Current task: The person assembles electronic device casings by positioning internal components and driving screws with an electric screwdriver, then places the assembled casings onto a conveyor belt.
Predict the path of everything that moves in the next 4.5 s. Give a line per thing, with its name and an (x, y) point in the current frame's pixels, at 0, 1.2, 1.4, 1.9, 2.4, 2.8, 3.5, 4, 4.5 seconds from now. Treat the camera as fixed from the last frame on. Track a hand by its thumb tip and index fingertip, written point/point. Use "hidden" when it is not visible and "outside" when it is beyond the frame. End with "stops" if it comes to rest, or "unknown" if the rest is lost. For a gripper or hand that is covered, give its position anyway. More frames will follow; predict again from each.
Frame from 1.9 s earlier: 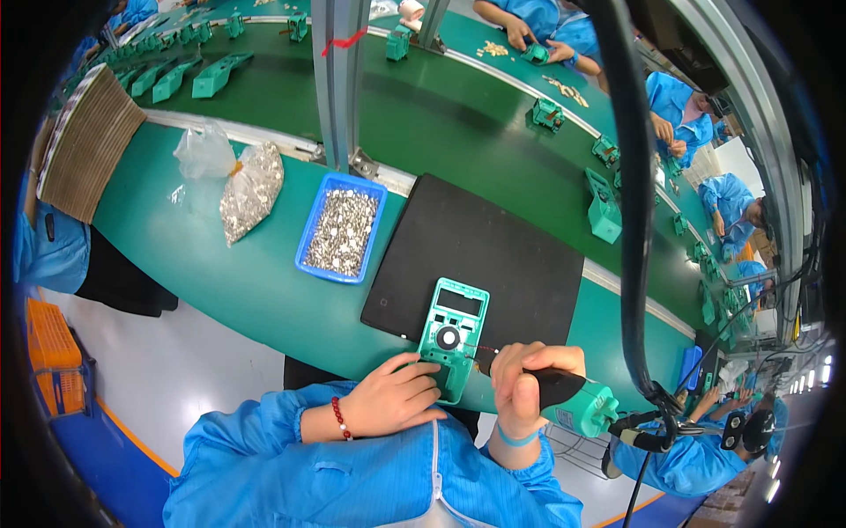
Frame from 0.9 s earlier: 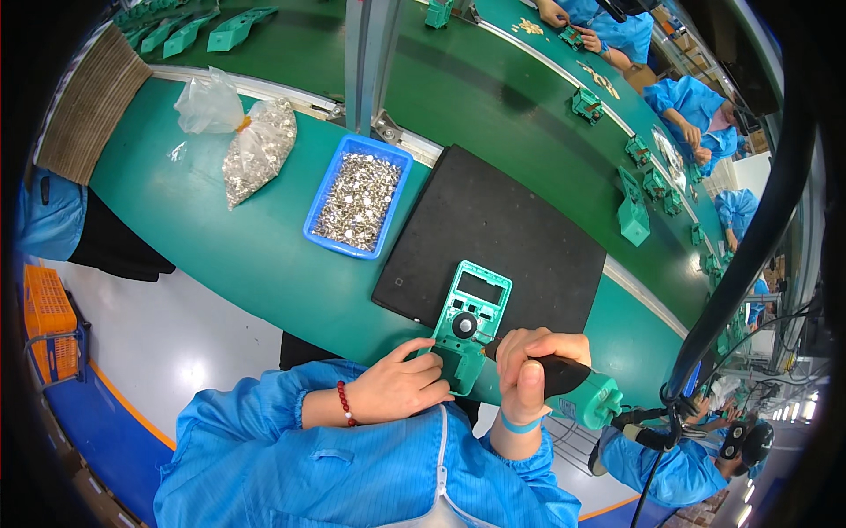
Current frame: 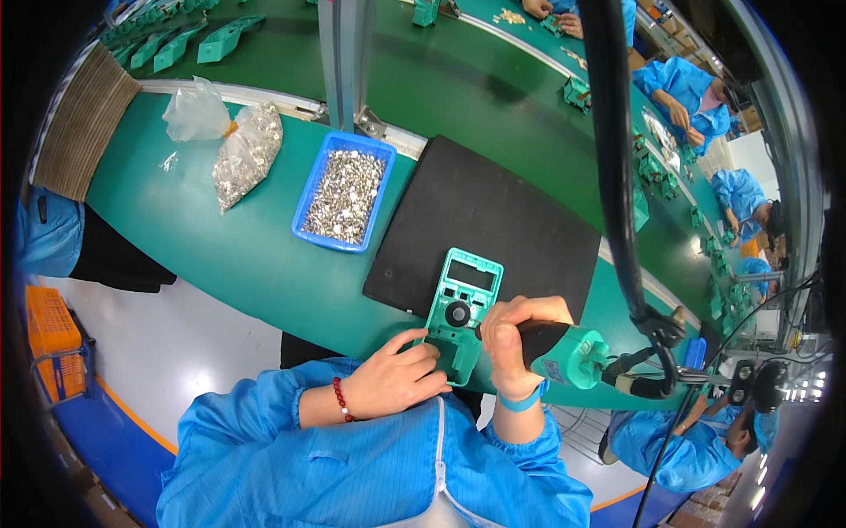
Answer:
green plastic device casing: (459, 314) (497, 333) (497, 333) (497, 333) (497, 333) (497, 333) (451, 330) (442, 321) (440, 317)
green and black electric screwdriver: (553, 351) (594, 372) (591, 375) (557, 354) (527, 393) (534, 413) (581, 405) (553, 374) (531, 342)
left hand: (444, 392)/(432, 383) (335, 216)/(331, 212) (334, 215)/(331, 212) (399, 321)/(404, 314) (422, 362)/(433, 338) (413, 369)/(426, 353) (447, 361)/(446, 352) (428, 391)/(422, 373) (433, 390)/(419, 378)
right hand: (497, 320)/(514, 313) (597, 427)/(559, 324) (592, 430)/(556, 331) (551, 409)/(504, 302) (504, 442)/(471, 316) (499, 472)/(486, 344) (568, 469)/(531, 354) (495, 373)/(514, 323) (466, 334)/(486, 297)

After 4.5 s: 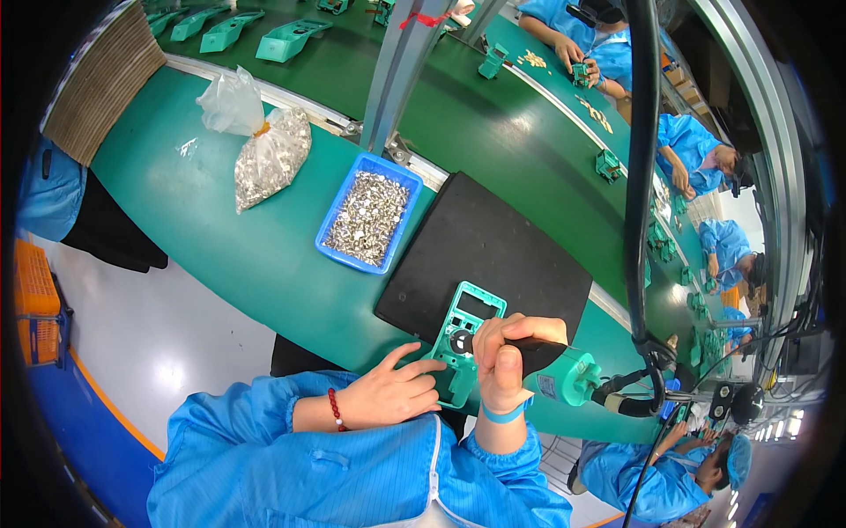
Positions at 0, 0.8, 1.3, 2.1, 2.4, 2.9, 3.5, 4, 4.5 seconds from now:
green and black electric screwdriver: (553, 366) (535, 356) (589, 372) (587, 421) (568, 406) (565, 393) (564, 386) stops
left hand: (436, 409)/(423, 397) (436, 411)/(425, 400) (435, 412)/(420, 397) (428, 408)/(441, 385) (430, 400)/(432, 394) (432, 398)/(433, 393) stops
right hand: (501, 356)/(514, 326) (473, 345)/(500, 325) (574, 403)/(570, 325) (614, 459)/(569, 379) (541, 417)/(538, 367) (538, 412)/(534, 360) (535, 406)/(531, 355) (533, 402)/(526, 350) (586, 435)/(522, 359)

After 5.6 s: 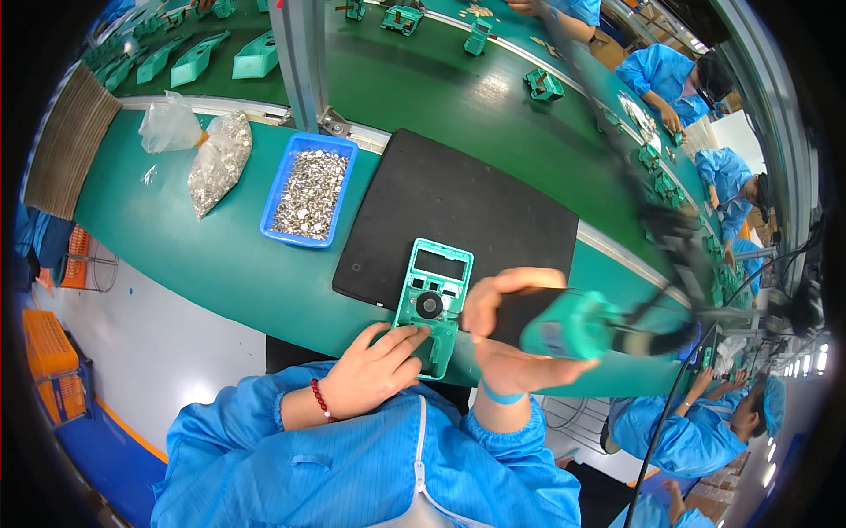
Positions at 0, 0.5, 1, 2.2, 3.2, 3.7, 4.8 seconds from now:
green plastic device casing: (430, 306) (435, 295) (439, 293) (517, 103) (522, 118) (532, 121) (555, 140)
green and black electric screwdriver: (545, 323) (651, 332) (648, 346) (530, 234) (475, 252) (514, 288) (450, 275)
left hand: (414, 381)/(406, 365) (423, 391)/(410, 346) (433, 387)/(428, 335) (457, 181)/(467, 150) (484, 152)/(489, 123) (500, 152)/(501, 127) (508, 147)/(513, 121)
right hand: (613, 369)/(502, 283) (679, 405)/(628, 282) (675, 404)/(624, 296) (507, 242)/(539, 217) (467, 264)/(506, 227) (470, 279)/(509, 241) (483, 229)/(460, 217)

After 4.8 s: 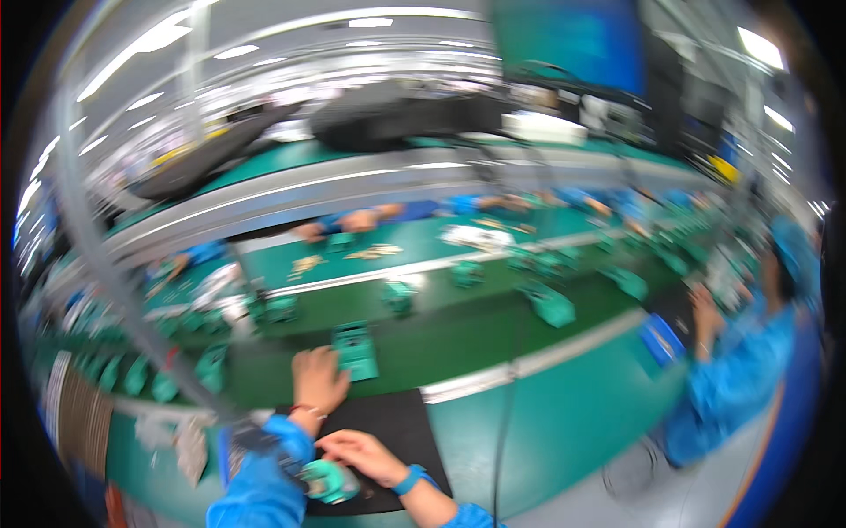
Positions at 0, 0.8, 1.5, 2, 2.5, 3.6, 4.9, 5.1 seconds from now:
green and black electric screwdriver: (330, 480) (380, 438) (425, 428) (377, 442) (318, 482) stops
left hand: (346, 373)/(336, 355) (349, 371)/(345, 351) (357, 373)/(357, 358) (325, 401)/(325, 386) unknown
right hand: (332, 446)/(320, 444) (371, 408)/(354, 415) (388, 407)/(393, 409) (399, 427)/(409, 434) outside outside (435, 512)/(446, 513) (428, 523)/(439, 520)

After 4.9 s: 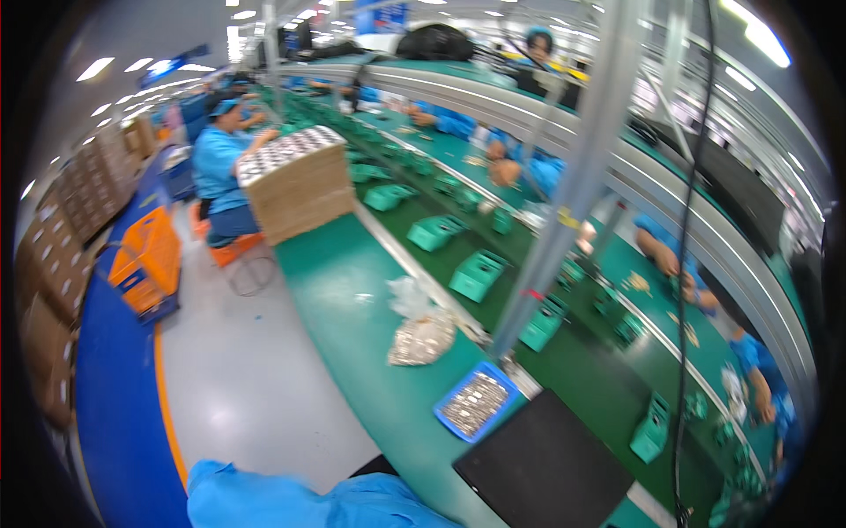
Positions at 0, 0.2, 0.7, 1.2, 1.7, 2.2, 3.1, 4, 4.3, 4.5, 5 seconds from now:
left hand: outside outside outside (351, 510)/(354, 507) (333, 514)/(335, 511) (318, 522)/(320, 520) (299, 512)/(302, 511) (475, 489)/(489, 486) (548, 502)/(584, 488) (589, 495)/(626, 471) (610, 453)/(630, 424)
right hand: outside outside outside outside outside outside outside outside/(657, 476) (669, 524)/(657, 471) (651, 495)/(633, 452) (624, 445)/(604, 412)

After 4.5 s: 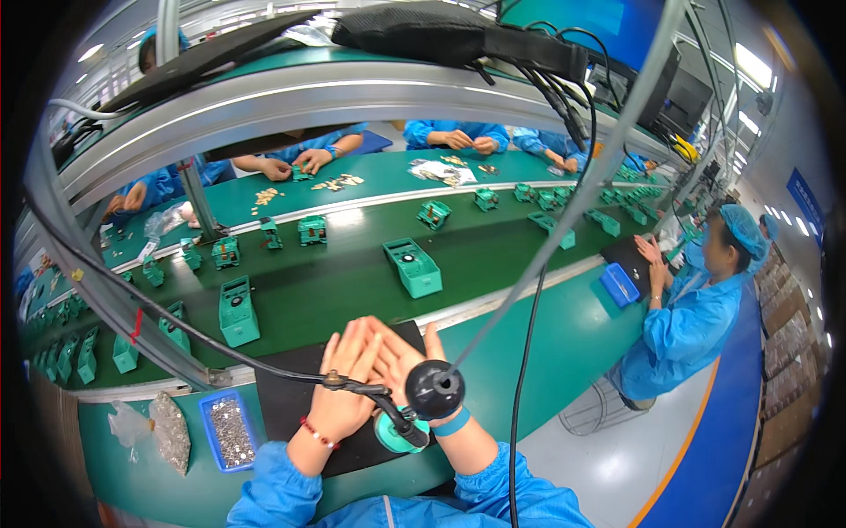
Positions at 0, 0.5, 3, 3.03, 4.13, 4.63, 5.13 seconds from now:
left hand: (387, 384)/(382, 339) (361, 337)/(346, 301) (354, 364)/(354, 339) (342, 355)/(342, 330) (399, 399)/(396, 372) (393, 378)/(390, 336) (326, 353)/(315, 318)
right hand: (436, 324)/(368, 320) (361, 319)/(319, 317) (421, 300)/(359, 280) (423, 299)/(358, 281) (397, 319)/(387, 294) (384, 324)/(372, 298) (467, 312)/(455, 285)

